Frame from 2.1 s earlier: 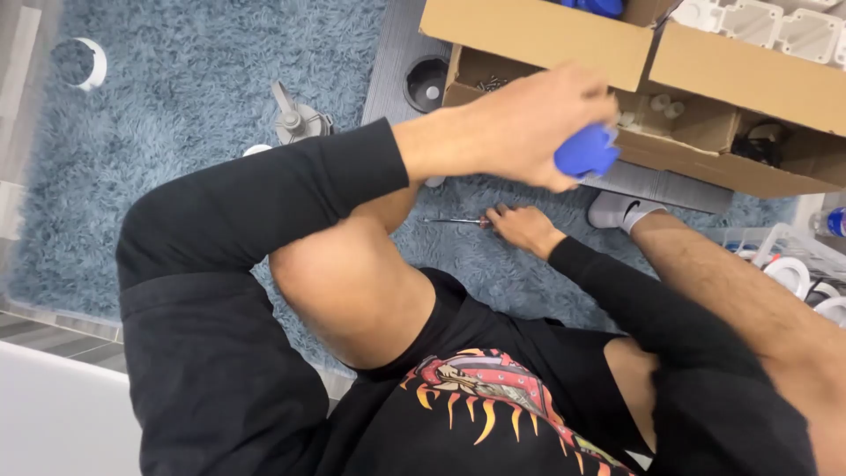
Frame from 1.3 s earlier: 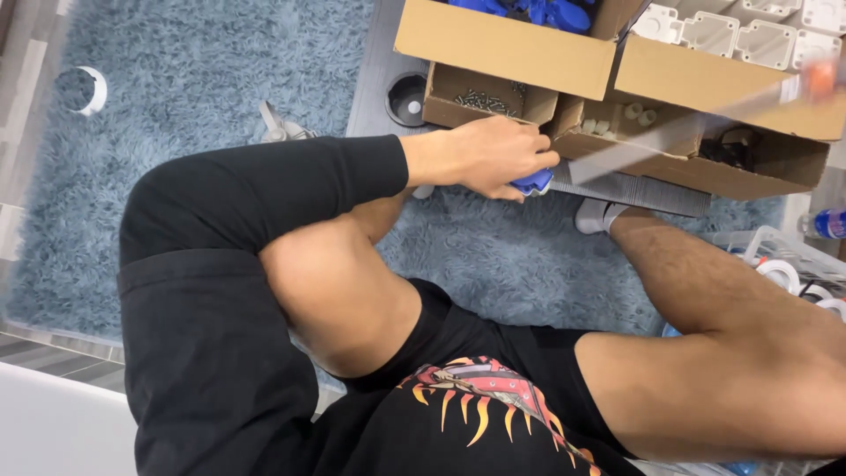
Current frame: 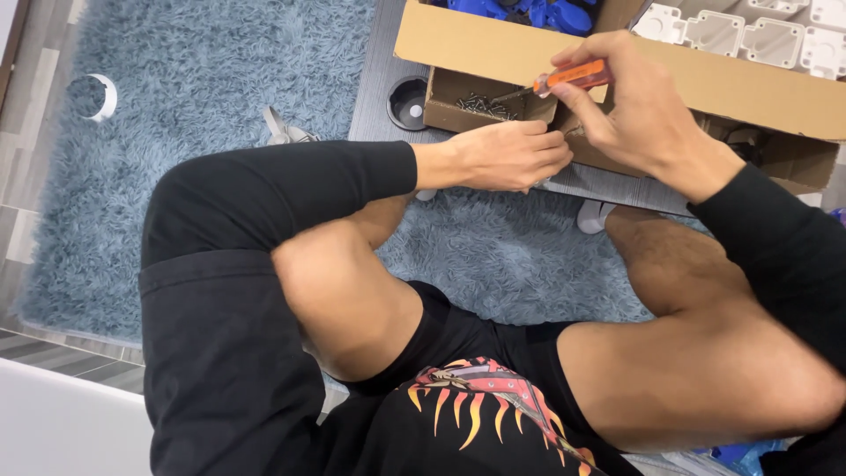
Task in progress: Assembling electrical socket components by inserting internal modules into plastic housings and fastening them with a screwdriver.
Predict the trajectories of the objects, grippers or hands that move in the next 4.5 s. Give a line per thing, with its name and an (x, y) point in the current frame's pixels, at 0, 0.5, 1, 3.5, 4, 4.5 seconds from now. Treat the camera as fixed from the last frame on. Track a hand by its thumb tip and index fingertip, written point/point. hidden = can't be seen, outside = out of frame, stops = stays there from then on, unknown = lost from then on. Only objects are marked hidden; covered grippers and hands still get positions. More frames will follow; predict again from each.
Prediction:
orange-handled screwdriver: (542, 86) (633, 48) (660, 27) hidden hidden (648, 88)
small metal screw: hidden (509, 86) (509, 60) hidden (566, 52) (564, 149)
left hand: (537, 180)/(569, 151) (537, 34)/(539, 5) (518, 66)/(516, 62) outside (562, 64)/(567, 48) (512, 165)/(526, 150)
right hand: (559, 89)/(573, 56) (683, 21)/outside outside/(729, 2) unknown

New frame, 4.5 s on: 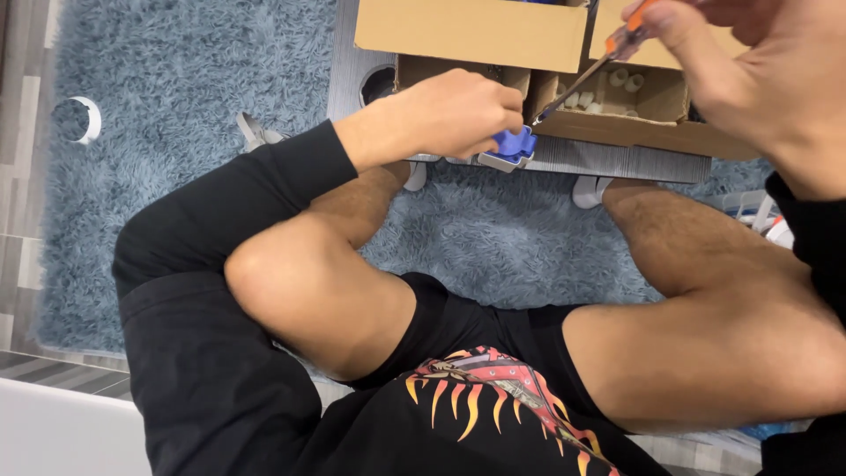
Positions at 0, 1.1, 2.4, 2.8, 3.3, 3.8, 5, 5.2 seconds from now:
orange-handled screwdriver: (616, 49) (569, 65) (569, 65) (563, 65) (565, 68) (563, 65) (566, 68) (567, 74)
small metal screw: (535, 124) (521, 134) hidden hidden hidden hidden hidden hidden
right hand: (643, 5)/(634, 18) (581, 37)/outside (543, 54)/outside (585, 51)/outside (542, 55)/outside (566, 46)/outside (568, 55)/(608, 37) (585, 59)/(574, 48)

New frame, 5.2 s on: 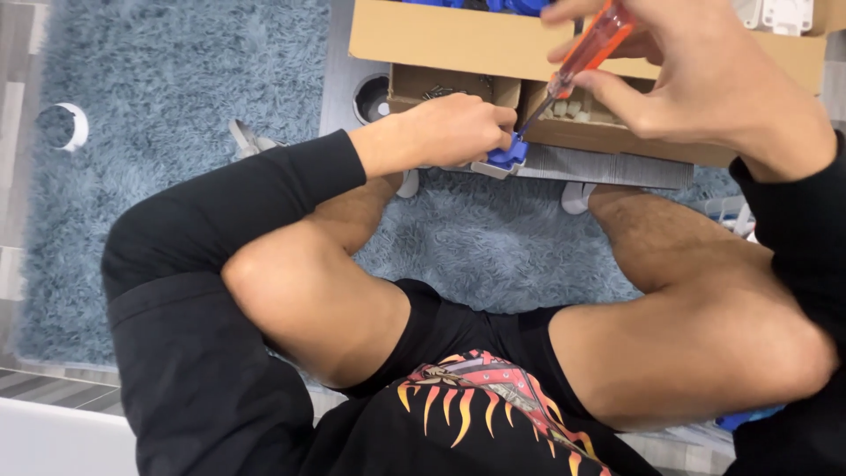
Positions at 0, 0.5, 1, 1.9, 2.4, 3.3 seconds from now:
orange-handled screwdriver: (560, 86) (556, 87) (552, 85) (596, 35) (509, 56) (572, 32)
left hand: (480, 141)/(488, 146) (483, 148)/(495, 144) (480, 148)/(491, 148) (482, 148)/(484, 147) (513, 195)/(515, 172) (411, 23)/(450, 5)
right hand: (578, 72)/(567, 61) (532, 76)/outside (552, 86)/outside outside (539, 48)/(561, 6) outside

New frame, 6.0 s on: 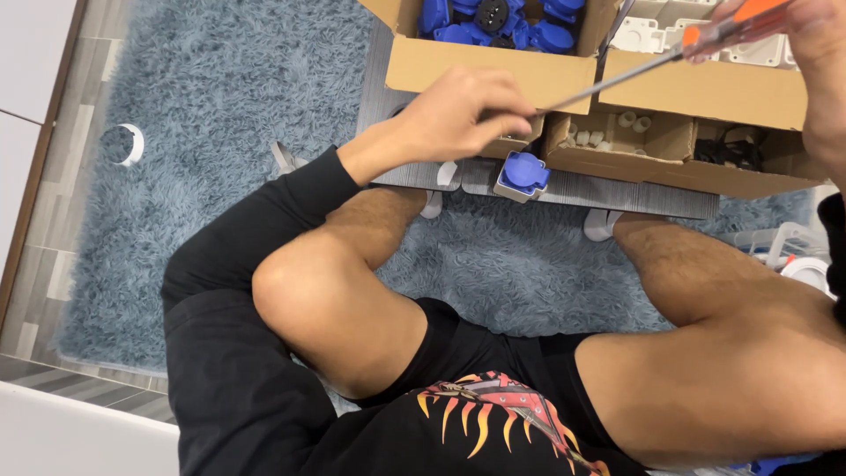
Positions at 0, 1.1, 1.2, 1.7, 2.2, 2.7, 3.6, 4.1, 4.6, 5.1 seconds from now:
orange-handled screwdriver: (693, 45) (591, 138) (587, 138) (582, 140) (587, 142) (587, 140) (586, 141) (580, 142) stops
small metal screw: (533, 115) (538, 181) (537, 181) (540, 183) (538, 182) hidden hidden hidden hidden hidden
left hand: (529, 128)/(531, 127) (503, 178)/(529, 164) stops
right hand: (811, 3)/(720, 14) (618, 111)/(635, 67) (617, 112)/(628, 66) (594, 126)/(619, 55) (619, 143)/(602, 43) (579, 139)/(621, 54) (577, 141)/(620, 57) (600, 134)/(589, 50) (574, 145)/(608, 56) (587, 139)/(593, 64)

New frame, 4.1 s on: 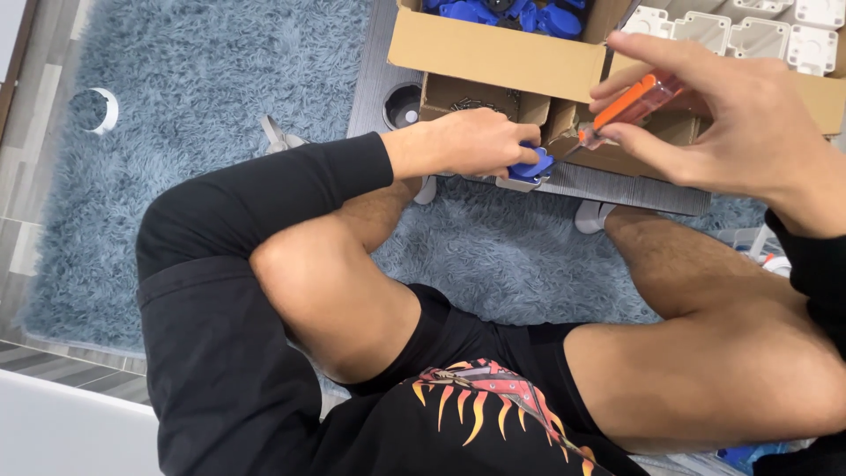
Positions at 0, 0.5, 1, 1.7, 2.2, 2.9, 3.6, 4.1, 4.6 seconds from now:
orange-handled screwdriver: (591, 135) (587, 133) (586, 134) (589, 135) (582, 135) (583, 138) (580, 138) (608, 130) (603, 60)
left hand: (502, 175)/(534, 156) (503, 173)/(534, 154) (501, 173)/(533, 155) (502, 173)/(533, 155) (502, 174)/(533, 156) (498, 169)/(533, 154) (501, 175)/(531, 154) (508, 157)/(529, 155) (537, 224)/(568, 189)
right hand: (610, 127)/(610, 39) (581, 138)/(623, 47) (595, 132)/(609, 54) (627, 133)/(604, 32) (573, 131)/(610, 52) (590, 141)/(605, 65) (592, 145)/(612, 70) (621, 117)/(674, 41) (653, 28)/outside

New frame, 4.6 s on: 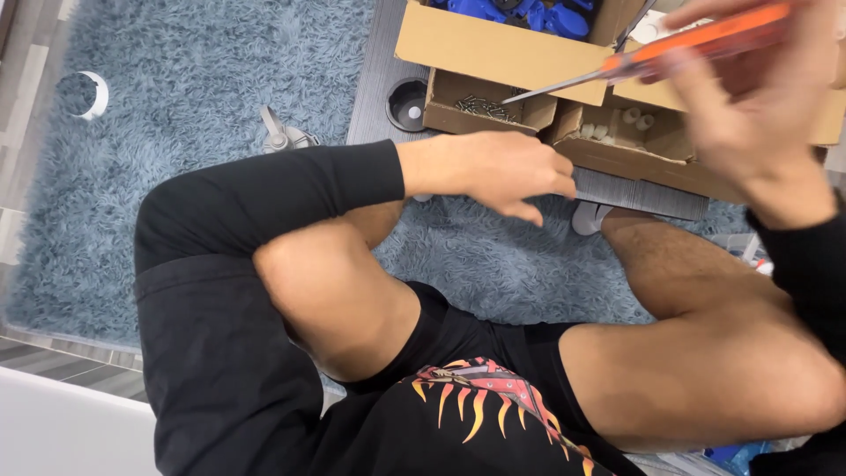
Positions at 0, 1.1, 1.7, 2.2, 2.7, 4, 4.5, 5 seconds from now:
orange-handled screwdriver: (616, 67) (650, 53) (686, 34) (688, 36) (727, 14) (737, 14) (615, 98) (570, 115)
small metal screw: hidden (519, 86) (512, 65) (501, 77) (526, 47) (536, 57) (518, 129) (498, 211)
left hand: (539, 227)/(570, 194) (500, 80)/(519, 33) (514, 71)/(520, 67) (503, 83)/(507, 83) (530, 56)/(538, 46) (533, 66)/(541, 70) (603, 134)/(644, 14) (624, 115)/(654, 17)
right hand: (667, 38)/outside (719, 22)/(774, 1) outside outside outside outside (641, 68)/(710, 2) (593, 85)/(657, 20)

